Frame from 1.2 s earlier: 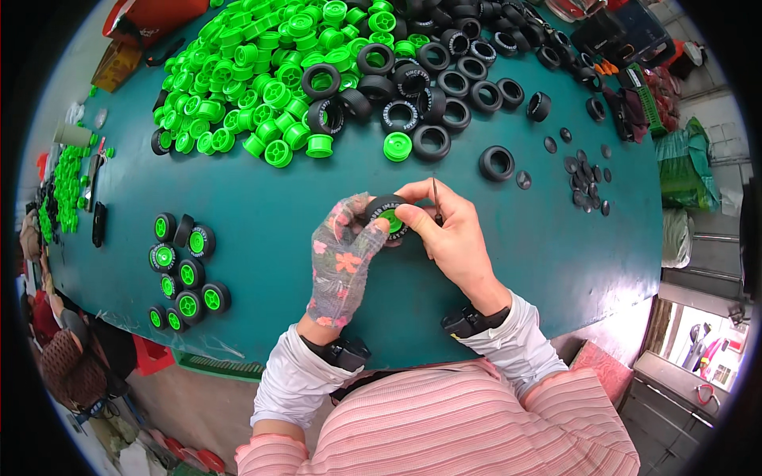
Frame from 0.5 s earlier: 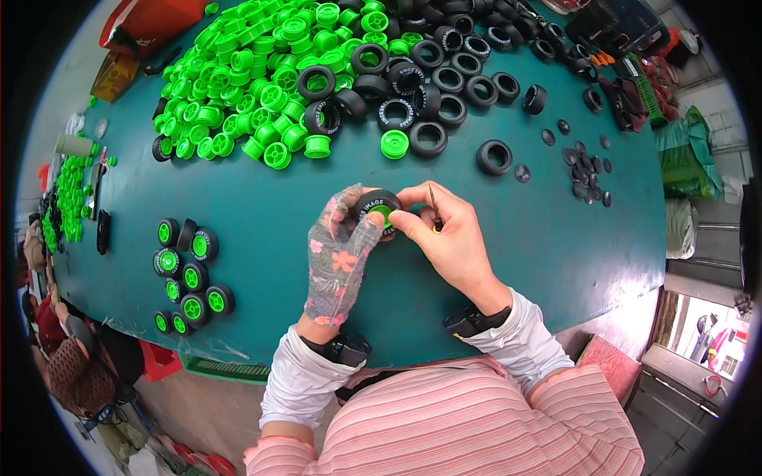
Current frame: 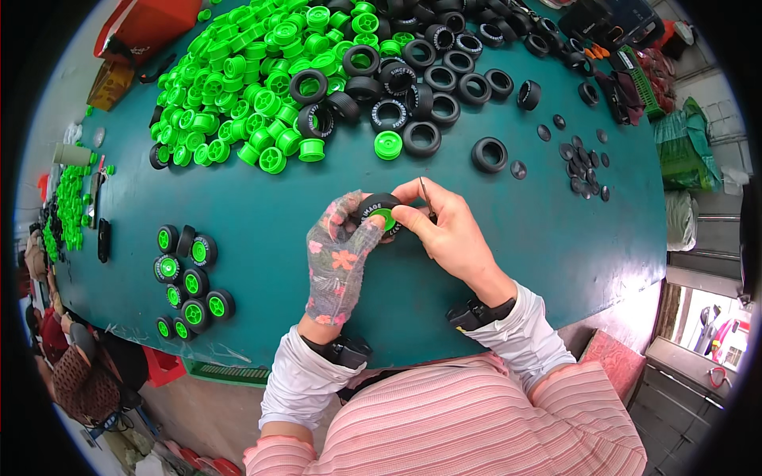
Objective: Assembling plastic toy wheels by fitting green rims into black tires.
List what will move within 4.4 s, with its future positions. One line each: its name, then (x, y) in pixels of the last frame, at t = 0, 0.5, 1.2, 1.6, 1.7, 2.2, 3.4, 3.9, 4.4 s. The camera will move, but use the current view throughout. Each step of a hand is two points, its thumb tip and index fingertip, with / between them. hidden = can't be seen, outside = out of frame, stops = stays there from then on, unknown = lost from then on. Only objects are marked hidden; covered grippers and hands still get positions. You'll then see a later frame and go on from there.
black toy tire with green rim: (380, 217) (380, 214) (392, 217) (386, 218) (385, 222) (386, 226) (365, 212) (369, 215) (364, 210)
small thin screwdriver: (429, 202) (433, 209) (443, 203) (437, 221) (436, 226) (439, 213) (389, 217) (390, 217) (391, 211)
left hand: (382, 218)/(372, 195) (372, 214)/(365, 196) (384, 222)/(377, 200) (373, 213)/(373, 198) (374, 215)/(373, 203) (366, 216)/(370, 204) (374, 217)/(360, 185) (381, 221)/(370, 188) (375, 213)/(361, 183)
right hand: (395, 215)/(399, 209) (391, 223)/(398, 207) (403, 210)/(407, 195) (396, 223)/(403, 207) (397, 227)/(404, 212) (399, 225)/(399, 216) (394, 225)/(404, 222) (398, 224)/(407, 219) (399, 222)/(405, 216)

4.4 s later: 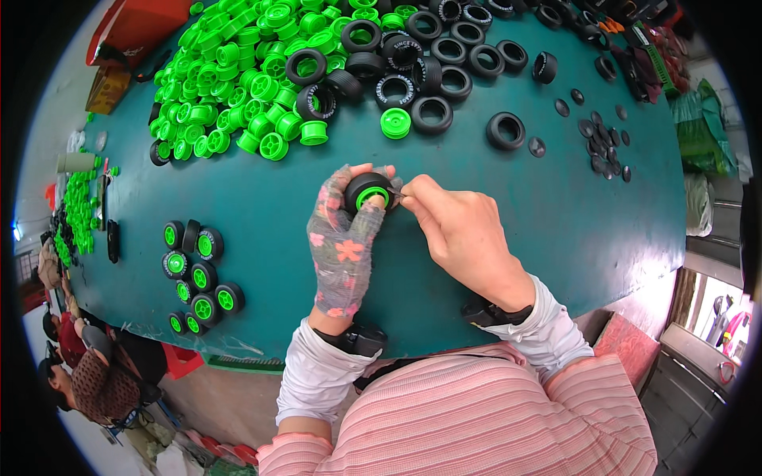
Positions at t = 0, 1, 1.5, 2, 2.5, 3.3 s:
black toy tire with green rim: (370, 195) (371, 195) (371, 195) (385, 200) (375, 199) (378, 204)
small thin screwdriver: (400, 195) (358, 213) (396, 198) (398, 198) (400, 198) hidden
left hand: (382, 198)/(367, 166) (413, 216)/(398, 179) (383, 197)/(365, 169) (403, 211)/(388, 176) (388, 201)/(363, 169) (393, 204)/(379, 176)
right hand: (409, 207)/(415, 199) (389, 220)/(395, 210) (403, 204)/(403, 179) (399, 204)/(400, 181) (407, 204)/(408, 188) (404, 215)/(397, 182)

